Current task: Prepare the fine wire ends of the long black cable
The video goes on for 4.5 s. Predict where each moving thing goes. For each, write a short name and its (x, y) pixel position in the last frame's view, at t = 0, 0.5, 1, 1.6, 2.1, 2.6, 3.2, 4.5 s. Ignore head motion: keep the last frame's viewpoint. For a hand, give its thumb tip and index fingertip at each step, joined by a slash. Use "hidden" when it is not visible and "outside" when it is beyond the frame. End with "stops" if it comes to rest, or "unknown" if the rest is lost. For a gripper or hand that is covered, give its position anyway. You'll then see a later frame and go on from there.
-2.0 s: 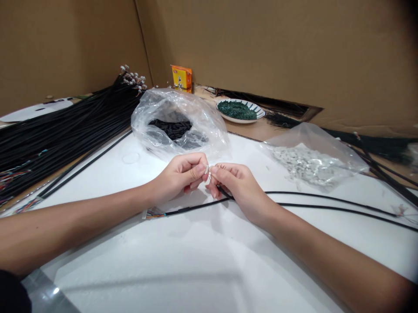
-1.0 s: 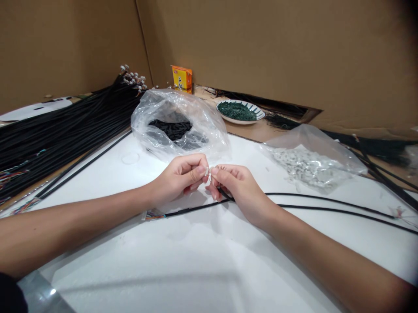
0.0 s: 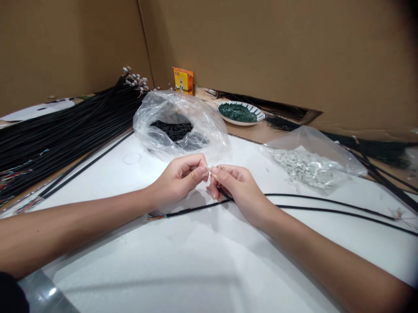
long black cable: (315, 209) (313, 206) (309, 202) (306, 203) (306, 204) (306, 202) (307, 200) (316, 204)
small white connector housing: (208, 172) (207, 171) (206, 170) (207, 170) (205, 168) (206, 166) (204, 166) (202, 158)
left hand: (211, 167)/(203, 180) (211, 170)/(200, 183) (211, 167)/(202, 181) (211, 167)/(203, 181) (207, 164)/(201, 180) (209, 163)/(200, 179) (205, 162)/(197, 178) (204, 157)/(200, 168)
right hand: (210, 169)/(212, 189) (213, 170)/(213, 187) (211, 169)/(210, 186) (212, 168)/(210, 185) (210, 170)/(212, 182) (210, 170)/(210, 183) (210, 165)/(214, 174) (214, 161)/(215, 171)

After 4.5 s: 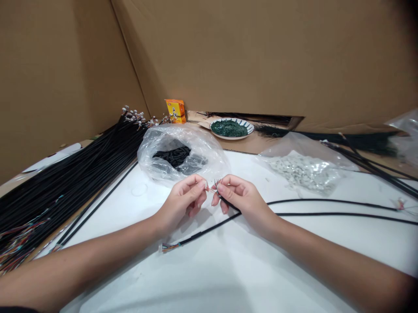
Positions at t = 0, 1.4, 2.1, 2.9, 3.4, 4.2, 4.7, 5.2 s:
small white connector housing: (205, 183) (204, 184) (204, 182) (203, 182) (202, 182) (202, 182) (203, 186) (204, 194)
left hand: (207, 182)/(205, 192) (210, 186)/(215, 189) (209, 184)/(216, 184) (207, 181)/(214, 185) (206, 181)/(214, 185) (206, 181)/(212, 189) (207, 185)/(201, 199) (221, 205)/(218, 200)

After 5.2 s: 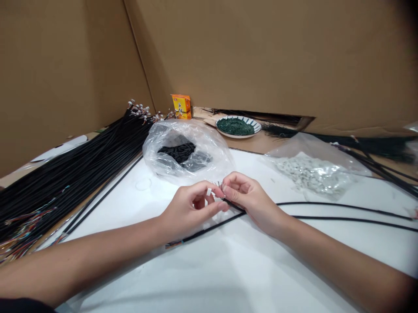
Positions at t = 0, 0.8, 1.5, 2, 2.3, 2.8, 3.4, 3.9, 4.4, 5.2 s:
left hand: (226, 203)/(222, 199) (219, 194)/(217, 193) (219, 190)/(215, 194) (216, 184)/(216, 188) (214, 184)/(213, 186) (216, 187)/(214, 187) (215, 188)/(215, 187) (216, 188)/(215, 187) (217, 190)/(216, 190) (212, 183)/(205, 178)
right hand: (222, 187)/(225, 190) (221, 190)/(220, 191) (228, 184)/(212, 197) (230, 180)/(210, 184) (223, 187)/(212, 180) (219, 188)/(214, 183) (221, 185)/(214, 184) (218, 190)/(213, 185) (215, 199)/(218, 186) (219, 190)/(222, 201)

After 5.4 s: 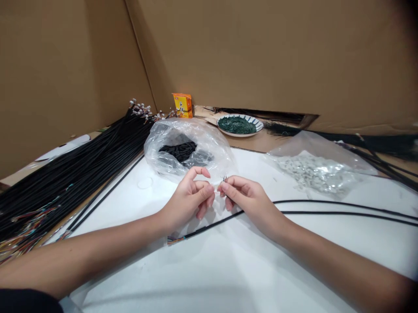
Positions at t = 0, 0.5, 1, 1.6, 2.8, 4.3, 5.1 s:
long black cable: (320, 213) (324, 212) (324, 214) (321, 210) (320, 210) (322, 211) (309, 214)
small white connector housing: (210, 185) (215, 192) (215, 186) (215, 189) (215, 192) (213, 205) (212, 203)
left hand: (216, 183)/(208, 179) (223, 195)/(220, 193) (216, 188)/(221, 188) (212, 176)/(223, 205) (217, 188)/(213, 210) (217, 198)/(201, 218) (218, 203)/(204, 218)
right hand: (222, 184)/(223, 195) (223, 182)/(231, 198) (224, 185)/(226, 185) (223, 185)/(224, 191) (221, 194)/(226, 199) (221, 214)/(221, 211) (220, 206)/(227, 209)

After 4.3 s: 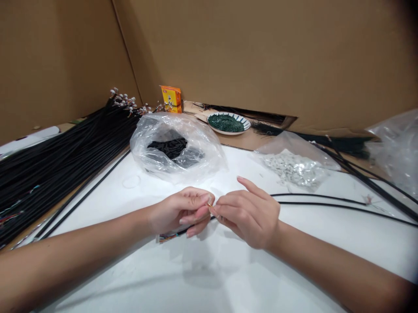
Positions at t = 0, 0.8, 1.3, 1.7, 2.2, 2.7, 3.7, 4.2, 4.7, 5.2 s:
long black cable: (307, 203) (296, 207) (301, 211) (314, 214) (311, 212) (307, 207) (301, 208) (304, 215) stops
small white connector housing: (208, 203) (207, 201) (208, 202) (209, 204) (210, 202) (209, 204) (207, 194) (204, 186) (203, 184) (203, 182)
left hand: (212, 196)/(196, 216) (214, 200)/(199, 216) (216, 197)/(201, 217) (215, 198)/(201, 218) (215, 197)/(200, 219) (216, 198)/(203, 219) (208, 186)/(204, 207) (205, 179)/(202, 198) (205, 178)/(205, 196) (206, 178)/(208, 192)
right hand: (216, 211)/(216, 209) (214, 203)/(221, 206) (216, 203)/(222, 208) (216, 205)/(222, 209) (216, 207)/(221, 210) (217, 206)/(218, 209) (217, 198)/(216, 198) (216, 187)/(213, 184) (211, 188)/(216, 191) (214, 184)/(216, 188)

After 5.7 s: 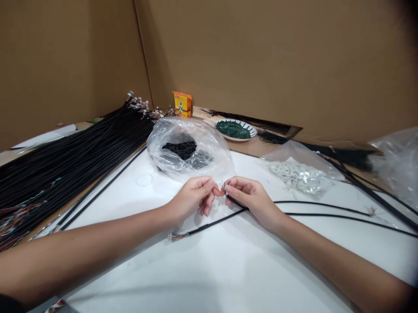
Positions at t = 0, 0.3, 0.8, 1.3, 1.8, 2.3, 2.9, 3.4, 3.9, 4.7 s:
long black cable: (312, 215) (311, 213) (316, 213) (317, 214) (330, 216) (335, 216) (336, 221) (334, 223) (336, 229) (332, 227)
left hand: (218, 180)/(218, 195) (217, 179)/(217, 194) (217, 179)/(217, 194) (222, 184)/(218, 192) (225, 184)/(223, 187) (224, 184)/(221, 189) (224, 186)/(217, 196) (223, 185)/(219, 194) (225, 184)/(220, 193) (226, 188)/(220, 196)
right hand: (225, 188)/(225, 194) (226, 186)/(223, 190) (228, 187)/(226, 189) (226, 186)/(224, 190) (227, 188)/(225, 193) (230, 188)/(226, 177) (225, 194)/(224, 189) (230, 196)/(229, 196) (232, 204)/(223, 204) (225, 196)/(223, 189)

